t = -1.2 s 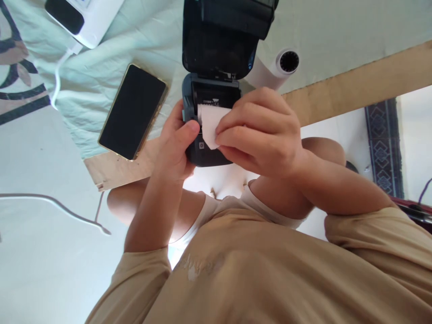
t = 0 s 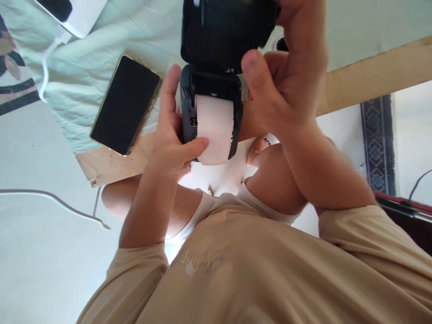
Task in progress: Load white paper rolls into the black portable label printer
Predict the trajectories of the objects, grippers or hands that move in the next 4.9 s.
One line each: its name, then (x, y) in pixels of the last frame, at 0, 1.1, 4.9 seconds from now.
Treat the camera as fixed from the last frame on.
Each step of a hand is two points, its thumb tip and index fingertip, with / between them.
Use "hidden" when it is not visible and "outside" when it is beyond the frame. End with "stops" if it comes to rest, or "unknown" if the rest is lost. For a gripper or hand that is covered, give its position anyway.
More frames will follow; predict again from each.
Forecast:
black portable label printer: (213, 90) (206, 109) hidden
white paper roll with narrow core: (215, 121) (208, 151) hidden
left hand: (215, 138)/(183, 69) (173, 119)/(187, 84) unknown
right hand: (209, 129)/(212, 98) (217, 123)/(212, 68) unknown

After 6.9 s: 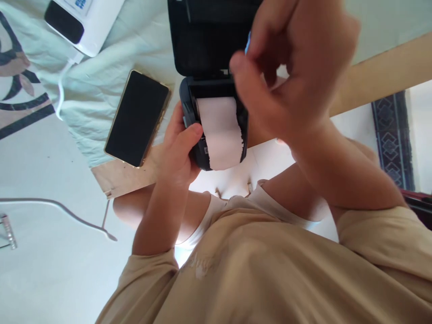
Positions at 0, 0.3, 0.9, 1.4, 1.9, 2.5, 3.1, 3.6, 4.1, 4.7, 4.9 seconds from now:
black portable label printer: (213, 90) (214, 84) (218, 95) (219, 94) (220, 94) (220, 93) (221, 95) (222, 96) (223, 95) (222, 94) (219, 89)
white paper roll with narrow core: (219, 124) (221, 126) (283, 63) (338, 8) (343, 3) stops
white paper roll with wide black core: (285, 66) (285, 66) (285, 66) (285, 66) (285, 66) (292, 55) (293, 67) (273, 83) (285, 68) (258, 97) (250, 106)
left hand: (202, 121)/(200, 102) (199, 121)/(199, 104) (203, 125)/(201, 100) (200, 123)/(206, 101) (205, 125)/(204, 98) (200, 124)/(204, 100) (202, 125)/(204, 104) (208, 126)/(207, 101) (214, 125)/(213, 100) (213, 124)/(213, 100) (212, 122)/(210, 100)
right hand: (223, 53)/(225, 70) (223, 116)/(226, 114) unknown

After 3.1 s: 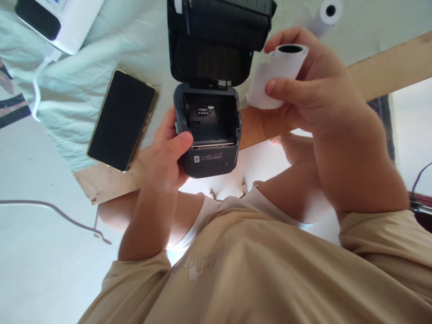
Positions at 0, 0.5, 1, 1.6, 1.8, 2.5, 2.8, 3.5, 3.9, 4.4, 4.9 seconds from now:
black portable label printer: (209, 99) (210, 100) (211, 100) (210, 99) (206, 93) (210, 93) (210, 93) (216, 95) (210, 113) (209, 122) (210, 125)
white paper roll with wide black core: (280, 74) (262, 88) (274, 74) (247, 102) (240, 110) (215, 127) (212, 141) (218, 144) (217, 157) (219, 160) (217, 160)
left hand: (189, 131)/(193, 107) (195, 131)/(195, 105) (201, 131)/(202, 104) (200, 130)/(202, 104) (198, 128)/(199, 104) (199, 131)/(199, 105) (202, 142)/(199, 109) (215, 154)/(187, 86) (215, 158)/(183, 86) (207, 161)/(179, 85) (197, 138)/(180, 90)
right hand: (250, 102)/(268, 60) (246, 113)/(245, 78) (253, 92)/(258, 58) unknown

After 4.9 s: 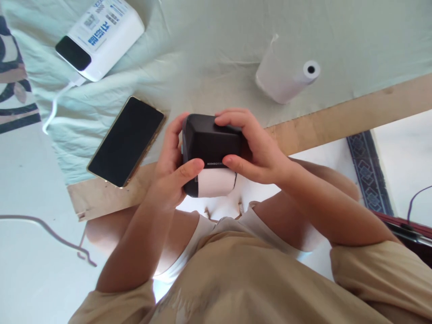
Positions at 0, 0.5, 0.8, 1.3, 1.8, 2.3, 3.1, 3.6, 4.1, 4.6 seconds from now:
black portable label printer: (211, 150) (211, 149) (212, 153) (218, 126) (217, 117) (214, 123) stops
white paper roll with narrow core: (295, 79) (295, 79) (295, 79) (295, 79) (295, 79) (295, 79) (295, 79) (298, 77) (300, 71) (313, 65)
white paper roll with wide black core: (216, 182) (216, 180) (210, 185) (215, 154) (213, 158) (302, 91) (262, 102) (265, 105) stops
left hand: (198, 162)/(187, 118) (178, 128)/(194, 119) (183, 131)/(191, 117) (202, 151)/(198, 116) (205, 153)/(197, 118) (195, 149)/(189, 115) (198, 152)/(195, 116) stops
right hand: (224, 167)/(212, 126) (226, 159)/(209, 121) (223, 188)/(205, 125) (254, 84)/(243, 89) (222, 147)/(215, 140) (287, 107)/(280, 92) (254, 119)/(258, 78) (287, 106)/(298, 48) (294, 92)/(317, 30) (321, 63)/(320, 48)

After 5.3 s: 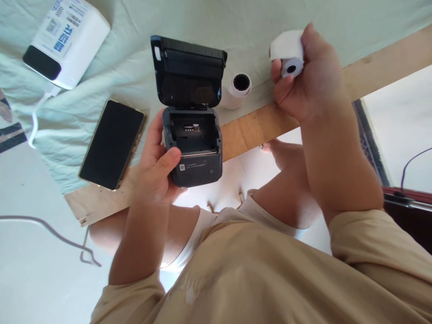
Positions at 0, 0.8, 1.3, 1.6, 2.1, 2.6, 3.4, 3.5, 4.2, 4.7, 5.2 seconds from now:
black portable label printer: (192, 120) (197, 120) (198, 119) (198, 119) (194, 118) (188, 123) (197, 123) (194, 133) (192, 143) stops
white paper roll with narrow core: (290, 54) (277, 73) (283, 66) (304, 57) (201, 135) (191, 156) (200, 155) (202, 155) (199, 179) (197, 181) (199, 176)
left hand: (182, 143)/(170, 112) (189, 151)/(174, 113) (191, 150)/(175, 112) (190, 149)/(173, 112) (186, 153)/(174, 113) (184, 159)/(172, 117) (201, 166)/(177, 111) (201, 166)/(176, 111) (185, 160)/(170, 112) (181, 163)/(175, 114) (155, 130)/(179, 126)
right hand: (291, 23)/(280, 41) (272, 77)/(265, 53) (273, 72)/(267, 48) (284, 68)/(298, 9) (204, 136)/(203, 139) (201, 173)/(202, 178) unknown

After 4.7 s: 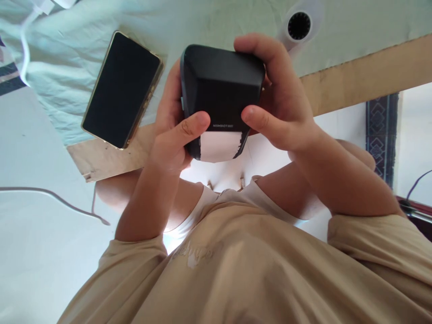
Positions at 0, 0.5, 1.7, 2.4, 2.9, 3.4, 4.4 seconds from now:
black portable label printer: (220, 99) (221, 98) (209, 72) (214, 69) (218, 64) (220, 62) (222, 62)
white paper roll with narrow core: (220, 146) (220, 142) (219, 104) (295, 47) outside outside outside
white paper roll with wide black core: (296, 31) (296, 31) (296, 31) (296, 31) (296, 31) (293, 42) (286, 56)
left hand: (207, 119)/(202, 56) (174, 75)/(206, 72) (200, 93)/(204, 69) (193, 88)/(197, 64) (195, 87)/(203, 60) (199, 87)/(205, 60) (205, 85)/(205, 61)
right hand: (241, 118)/(226, 50) (242, 113)/(229, 46) (231, 99)/(217, 79) unknown

